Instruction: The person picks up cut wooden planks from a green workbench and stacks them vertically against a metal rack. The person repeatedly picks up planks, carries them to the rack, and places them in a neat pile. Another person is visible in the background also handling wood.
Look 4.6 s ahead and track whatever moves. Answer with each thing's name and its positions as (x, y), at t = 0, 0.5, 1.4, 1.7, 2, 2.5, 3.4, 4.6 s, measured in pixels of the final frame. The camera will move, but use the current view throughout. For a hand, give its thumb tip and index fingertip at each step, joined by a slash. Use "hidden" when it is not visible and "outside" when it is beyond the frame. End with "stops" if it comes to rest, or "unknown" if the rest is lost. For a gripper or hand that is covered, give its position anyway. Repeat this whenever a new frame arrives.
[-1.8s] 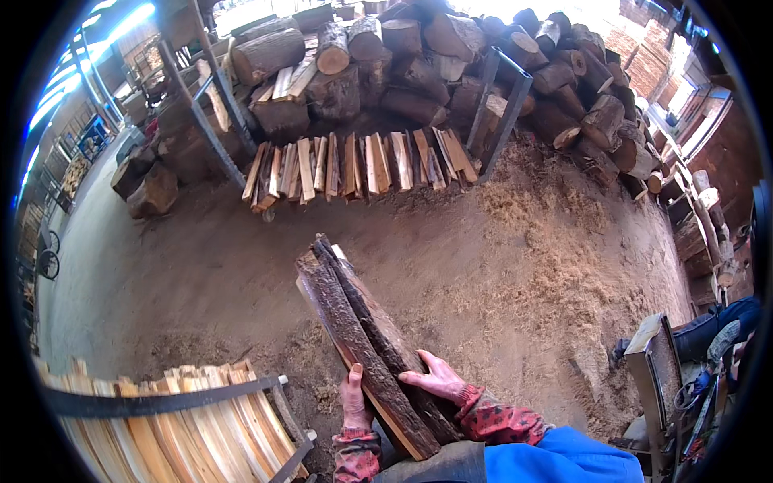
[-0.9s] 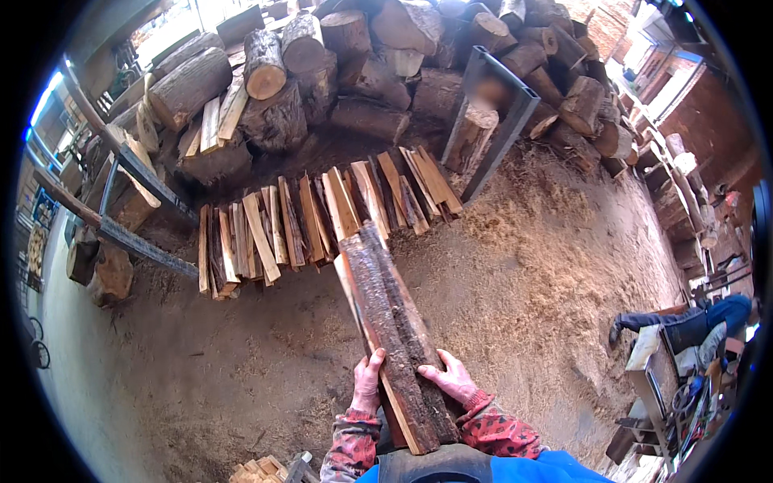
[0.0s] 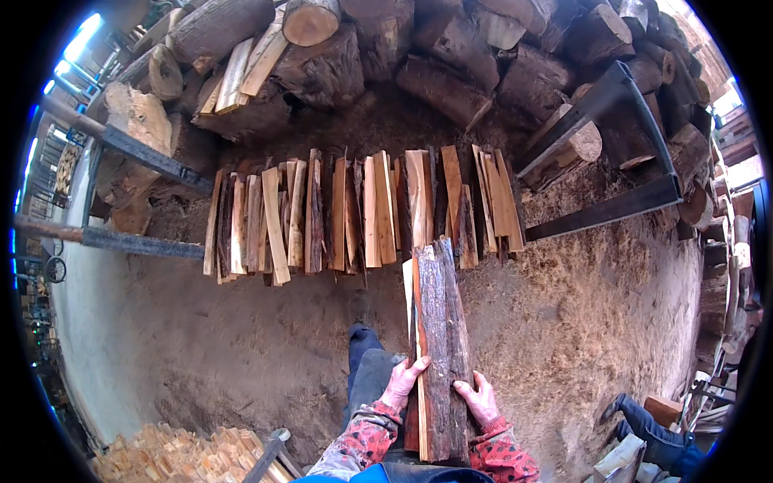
bundle of bark-covered slabs: (438, 348) (388, 257) (388, 206) (388, 206) (388, 206) (388, 206) hidden hidden
left hand: (426, 357)/(428, 358) (375, 266)/(377, 270) (372, 273)/(360, 264) (351, 335)/(337, 326) (359, 365)/(345, 349) (344, 319)/(335, 305) (443, 423)/(437, 411) outside
right hand: (455, 383)/(470, 370) (397, 289)/(418, 285) (399, 297)/(409, 284) (418, 349)/(427, 343) (448, 369)/(457, 366) (386, 425)/(384, 426) outside outside

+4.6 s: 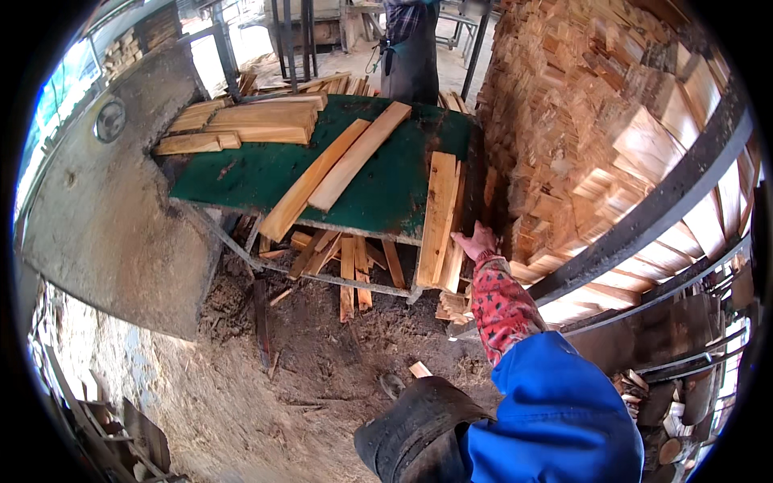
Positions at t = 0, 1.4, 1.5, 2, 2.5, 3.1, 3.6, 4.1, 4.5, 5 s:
long orange-grained plank: (437, 217) (371, 262) (369, 262) (335, 268) (307, 260) (266, 258) (226, 298) (191, 267) (197, 234) (197, 231)
pair of short light planks: (451, 242) (451, 242) (451, 242) (440, 177) (399, 141) stops
brown bark-edged plank: (489, 199) (489, 199) (489, 199) (489, 199) (485, 212) (310, 197) (187, 252) (160, 221) (158, 182) (162, 184)
left hand: (362, 476)/(365, 477) (364, 288)/(373, 287) (360, 289)/(370, 288) (315, 309)/(325, 310) (284, 315)/(293, 312) (252, 312)/(260, 304) (215, 311)/(230, 314) (198, 281)/(199, 278) (203, 240)/(199, 241) (186, 207)/(193, 207)
right hand: (455, 237)/(479, 222) (453, 319)/(441, 318) (461, 315)/(446, 313) (432, 234)/(445, 219) (469, 273)/(490, 242) (345, 297)/(346, 254) (224, 326)/(218, 302) (189, 266)/(199, 244) (178, 238)/(191, 210) (194, 233)/(202, 204)

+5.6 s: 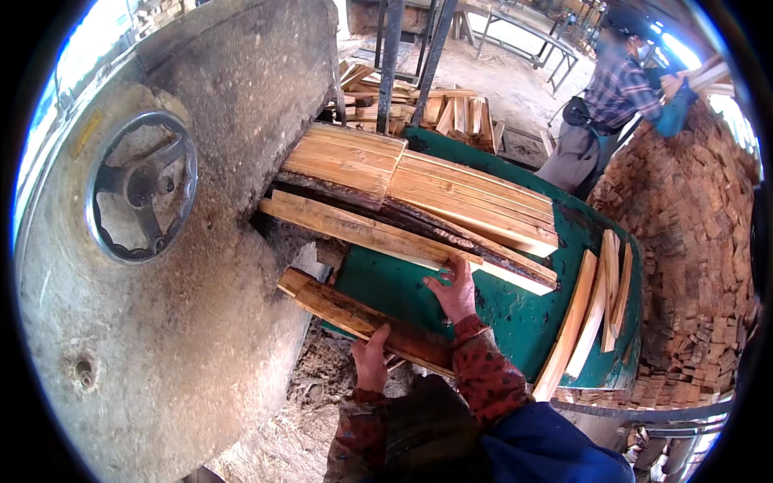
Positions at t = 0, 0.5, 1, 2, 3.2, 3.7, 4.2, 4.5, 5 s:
long orange-grained plank: (360, 334) (364, 333) (371, 337) (382, 347) (381, 348) (383, 348) (381, 345) stops
flat tan plank: (353, 233) (347, 248) (342, 253) (393, 328) (388, 327) (386, 325) (389, 325) (391, 337) (392, 337)
pale narrow plank: (380, 229) (380, 229) (380, 229) (368, 236) (524, 267) stops
dark reddish bark slab: hidden hidden hidden (353, 212) (353, 212) (327, 209) (378, 278) (389, 312) (388, 312)
right hand: (426, 278)/(449, 256) (417, 289)/(430, 271) (405, 307)/(400, 275) (444, 278)/(440, 261) (440, 273)/(449, 241) (386, 241)/(386, 215) (461, 314)/(461, 296) (468, 351)/(469, 330) (455, 352)/(458, 327)

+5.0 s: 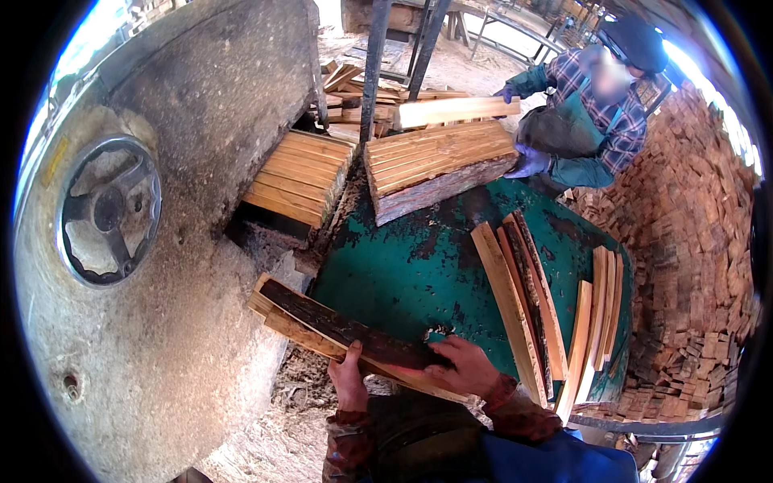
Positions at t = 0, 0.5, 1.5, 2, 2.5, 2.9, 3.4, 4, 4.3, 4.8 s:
long orange-grained plank: (356, 354) (353, 352) (352, 352) (352, 354) (353, 353) (353, 355) (345, 363) (348, 363) stops
dark reddish bark slab: (356, 333) (355, 329) (369, 334) (371, 338) (374, 337) (373, 340) (361, 345) (358, 341) (359, 344) (352, 346)
thin bark strip: (443, 190) (450, 186) (507, 235) (522, 257) (511, 310) (433, 295) (354, 311) (318, 287) stops
yellowish-brown edge plank: (283, 206) (283, 206) (283, 206) (283, 206) (283, 206) (283, 206) (283, 206) (356, 253) (347, 264) (354, 305)
right hand: (429, 370)/(434, 344) (378, 226)/(424, 191) (481, 270)/(495, 261) (502, 301)/(504, 301) (492, 413)/(495, 409) (474, 404)/(480, 385) (441, 373)/(434, 350) (437, 295)/(455, 273) (427, 304)/(436, 283) (435, 347)/(436, 310)

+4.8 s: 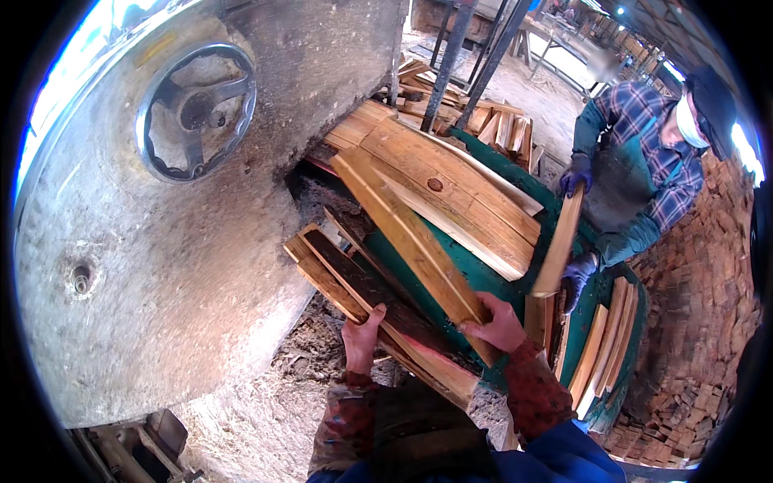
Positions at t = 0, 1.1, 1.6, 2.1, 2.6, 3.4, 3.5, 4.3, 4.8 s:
yellowish-brown edge plank: (417, 254) (422, 293) (420, 291) (413, 281) (418, 285) (420, 283) (420, 284) hidden hidden
wide knotty slab: (481, 171) (481, 171) (481, 171) (481, 171) (481, 171) (563, 208) (571, 206) (419, 270) (387, 290)
left hand: (381, 305)/(373, 303) (374, 306)/(367, 301) (372, 308)/(363, 302) (388, 316)/(369, 306) (386, 320)/(365, 310) (389, 315)/(371, 310) (388, 316)/(372, 312) (394, 321)/(377, 309) (393, 330)/(381, 312)
right hand: (462, 329)/(469, 295) (427, 346)/(442, 303) (426, 348)/(442, 310) (437, 339)/(439, 312) (520, 236)/(525, 220) (565, 244)/(570, 243) (575, 248)/(580, 245) (474, 328)/(481, 307) (431, 352)/(444, 313)

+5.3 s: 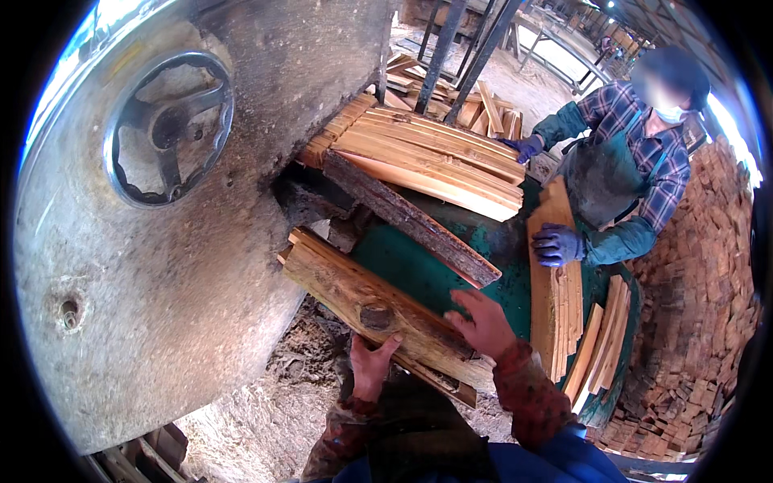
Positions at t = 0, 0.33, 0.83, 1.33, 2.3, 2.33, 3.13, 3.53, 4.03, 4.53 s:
wide knotty slab: (384, 314) (389, 310) (389, 312) (395, 315) (386, 321) (385, 320) (375, 317) (379, 314) (389, 317) (401, 321)
thick bark-faced plank: (413, 220) (427, 220) (440, 226) (463, 240) (474, 277) stops
dark brown bark slab: hidden hidden (336, 180) (336, 180) (336, 180) (336, 180) (335, 196) (348, 202) (414, 276) (425, 287)
right hand: (448, 320)/(454, 294) (456, 286)/(466, 257) (473, 284)/(479, 257) (480, 282)/(490, 268) (484, 310)/(477, 296) (487, 313)/(479, 302) (386, 234)/(389, 203) (405, 245)/(405, 230) (482, 298)/(480, 301) (446, 328)/(452, 301)

